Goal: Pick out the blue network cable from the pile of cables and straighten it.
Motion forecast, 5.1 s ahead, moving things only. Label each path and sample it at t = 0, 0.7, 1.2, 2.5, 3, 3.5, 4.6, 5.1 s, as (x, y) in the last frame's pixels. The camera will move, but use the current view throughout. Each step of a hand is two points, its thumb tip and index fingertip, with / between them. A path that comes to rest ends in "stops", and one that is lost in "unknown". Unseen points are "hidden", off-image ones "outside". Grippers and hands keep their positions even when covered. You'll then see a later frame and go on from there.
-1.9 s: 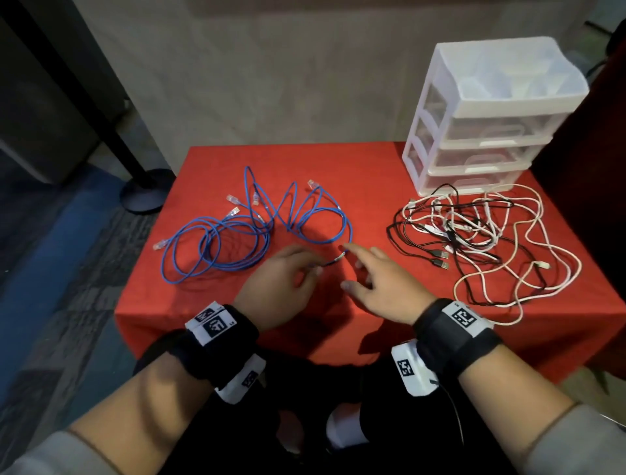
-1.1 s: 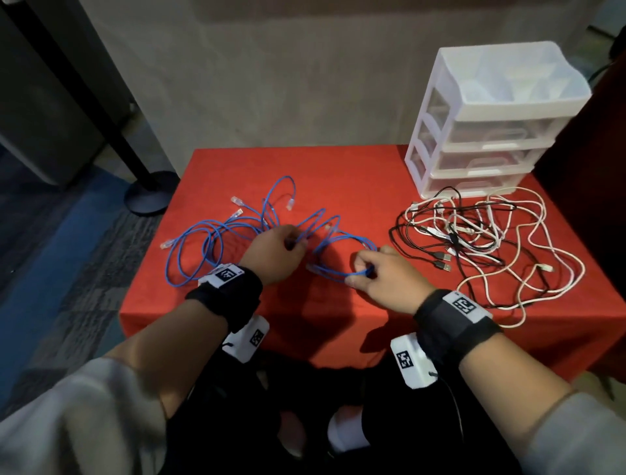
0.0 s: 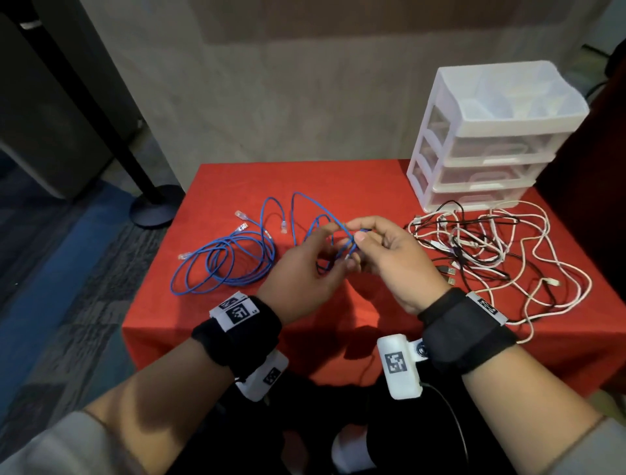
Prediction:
blue network cable: (325, 227) (321, 230) (328, 228) (328, 231) (354, 221) (347, 222) (466, 149) (401, 125)
blue network cable: (217, 261) (225, 250) (231, 247) (227, 252) (227, 249) (226, 253) (221, 252) (218, 257)
left hand: (353, 262)/(349, 235) (287, 232)/(292, 236) (305, 226)/(316, 238) (328, 261)/(329, 259) (302, 272)/(276, 286) (318, 218)/(326, 209) (262, 261)/(264, 263) (281, 275)/(278, 275)
right hand: (357, 235)/(348, 230) (395, 240)/(385, 230) (365, 239)/(365, 240) (359, 230)/(360, 233) (416, 211)/(415, 205) (385, 233)/(375, 225) (495, 123)/(491, 125) (427, 99)/(420, 100)

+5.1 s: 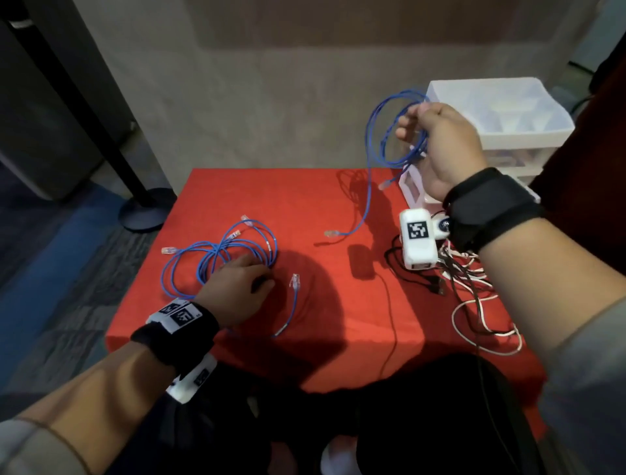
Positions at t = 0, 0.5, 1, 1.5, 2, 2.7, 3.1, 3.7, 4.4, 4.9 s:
blue network cable: (393, 137) (361, 187) (351, 183) (351, 183) (351, 183) (351, 183) (351, 183) (351, 183) (351, 183) (324, 187)
blue network cable: (207, 264) (205, 256) (236, 276) (206, 267) (274, 229) (266, 191) (302, 213) (293, 195) (334, 213) (307, 219)
blue network cable: (243, 248) (243, 248) (243, 248) (243, 248) (243, 248) (243, 248) (243, 248) (243, 248) (236, 257) (213, 243)
left hand: (271, 283)/(269, 283) (266, 268)/(265, 270) (240, 237)/(238, 239) (241, 287)/(238, 281) (209, 245)/(217, 240) (284, 190)/(297, 172) (336, 254)/(348, 192) (307, 249)/(331, 206) (252, 294)/(246, 280) (230, 270)/(229, 267)
right hand: (419, 112)/(412, 113) (397, 188)/(408, 172) (308, 291)/(301, 284) (268, 323)/(270, 313) (290, 218)/(278, 234) (319, 205)/(306, 210) (321, 189)/(298, 218) (323, 186)/(316, 198) (363, 206)/(363, 212) (325, 216)/(329, 208)

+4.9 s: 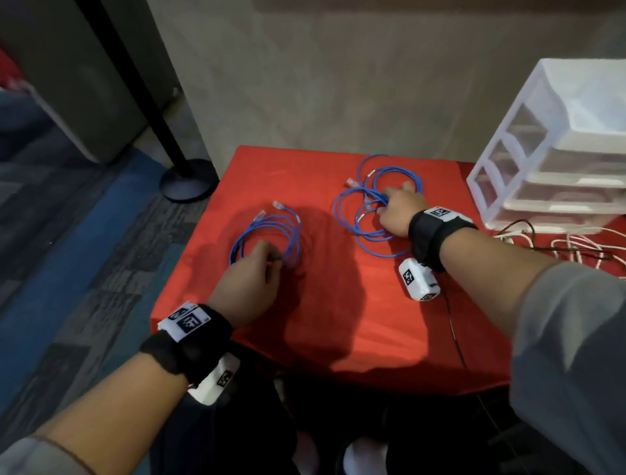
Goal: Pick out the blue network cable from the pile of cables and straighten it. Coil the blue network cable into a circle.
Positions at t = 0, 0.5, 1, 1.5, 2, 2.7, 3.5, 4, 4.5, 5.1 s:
blue network cable: (393, 183) (288, 202) (298, 207) (299, 203) (305, 203) (314, 203) hidden hidden hidden hidden
blue network cable: (368, 217) (278, 250) (320, 252) (315, 230) (319, 235) (326, 243) hidden hidden hidden hidden
blue network cable: (266, 237) (190, 196) (243, 168) (270, 126) (383, 191) (284, 174) (204, 204) (280, 220) (308, 229) (368, 204)
tangle of white and black cables: (567, 250) (567, 250) (567, 250) (567, 250) (567, 250) (457, 258) (305, 219) (390, 250) stops
left hand: (278, 265)/(276, 261) (179, 193)/(178, 195) (228, 159)/(227, 161) (236, 103)/(232, 106) (346, 162)/(352, 166) (259, 159)/(262, 161) (154, 166)/(166, 179) (232, 177)/(247, 195) (259, 182)/(271, 201) (342, 155)/(348, 161)
right hand: (380, 212)/(384, 203) (293, 231)/(289, 220) (333, 249)/(339, 234) (305, 249)/(326, 221) (529, 279)/(589, 215) (439, 272)/(436, 256) (332, 236)/(320, 204) (382, 272)/(391, 262) (349, 261)/(361, 265) (394, 296)/(372, 314)

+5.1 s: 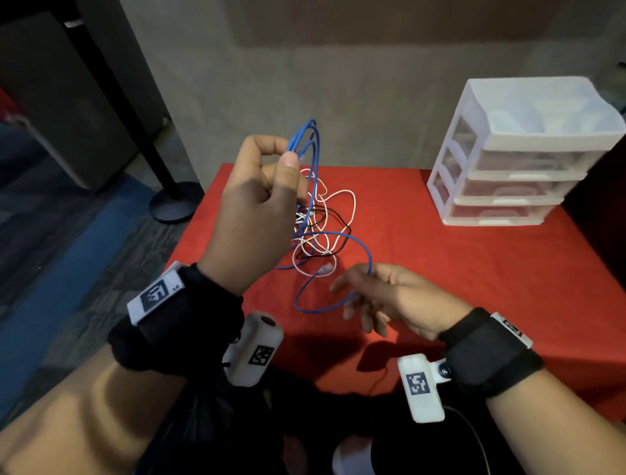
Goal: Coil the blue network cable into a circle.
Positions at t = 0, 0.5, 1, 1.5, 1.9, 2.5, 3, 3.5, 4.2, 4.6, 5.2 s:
blue network cable: (308, 186) (308, 218) (353, 260) (333, 263) (346, 258) (371, 262) (360, 273) (362, 261) (371, 261) (355, 265) (361, 253)
left hand: (289, 152)/(293, 156) (273, 217)/(286, 225) (331, 233)/(338, 226) (315, 261)/(302, 249) (321, 251)/(319, 255) (342, 249)/(352, 252) (357, 223)/(362, 255) (355, 224)/(360, 255) (347, 219)/(350, 242) (333, 212)/(338, 231) (332, 221)/(344, 235)
right hand: (347, 271)/(334, 293) (442, 239)/(432, 230) (432, 244)/(429, 238) (374, 257)/(378, 266) (384, 243)/(379, 235) (403, 248)/(391, 241) (374, 248)/(365, 246) (380, 245)/(386, 254) (402, 248)/(411, 253) (388, 266)/(394, 269) (384, 261)/(380, 262)

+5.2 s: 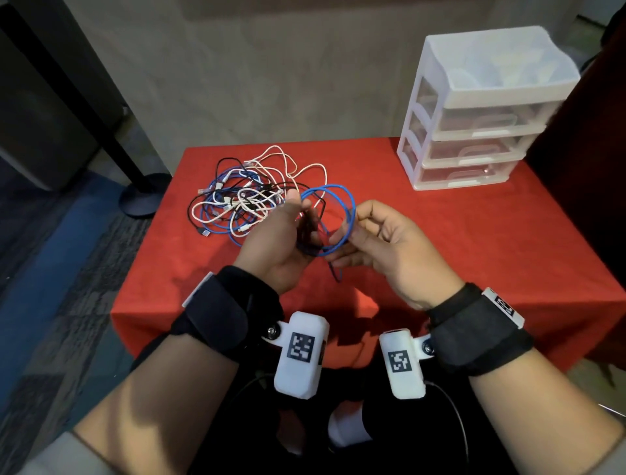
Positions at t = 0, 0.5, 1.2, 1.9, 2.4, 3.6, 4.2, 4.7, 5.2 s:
blue network cable: (326, 221) (333, 231) (308, 221) (291, 172) (344, 238) (335, 226) (326, 237) (318, 223) (321, 232)
left hand: (295, 193)/(309, 205) (307, 184)/(322, 208) (271, 185)/(278, 201) (256, 122)/(274, 131) (340, 182)/(330, 208) (305, 189)/(323, 217) (293, 196)/(307, 217) (279, 190)/(296, 212) (298, 187)/(309, 209)
right hand: (348, 227)/(345, 228) (362, 214)/(358, 189) (383, 201)/(383, 200) (385, 205)/(372, 200) (367, 193)/(355, 169) (367, 198)/(353, 220) (338, 254)/(333, 249) (331, 247)/(324, 243) (332, 218)/(330, 218)

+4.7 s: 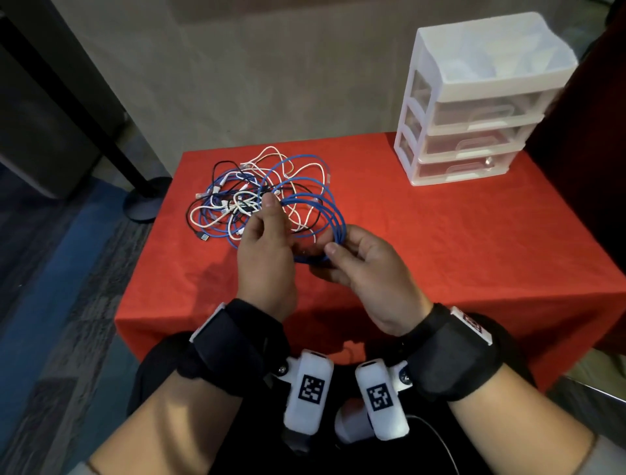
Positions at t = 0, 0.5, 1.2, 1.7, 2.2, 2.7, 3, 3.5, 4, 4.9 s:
blue network cable: (311, 225) (313, 234) (296, 242) (310, 243) (258, 229) (288, 235) (322, 239) (278, 228) (275, 222) (308, 219)
left hand: (270, 194)/(288, 215) (288, 191)/(300, 212) (260, 209)/(285, 220) (295, 192)/(301, 220) (237, 183)/(241, 218) (262, 197)/(270, 232) (290, 198)/(300, 223) (239, 191)/(251, 215) (236, 188)/(253, 205) (266, 197)/(282, 217)
right hand: (325, 248)/(318, 245) (324, 220)/(322, 219) (326, 238)/(315, 246) (347, 209)/(337, 217) (373, 237)/(372, 248) (350, 191)/(345, 189) (323, 227)/(321, 210) (334, 237)/(334, 243) (362, 211)/(356, 217) (323, 221)/(330, 193)

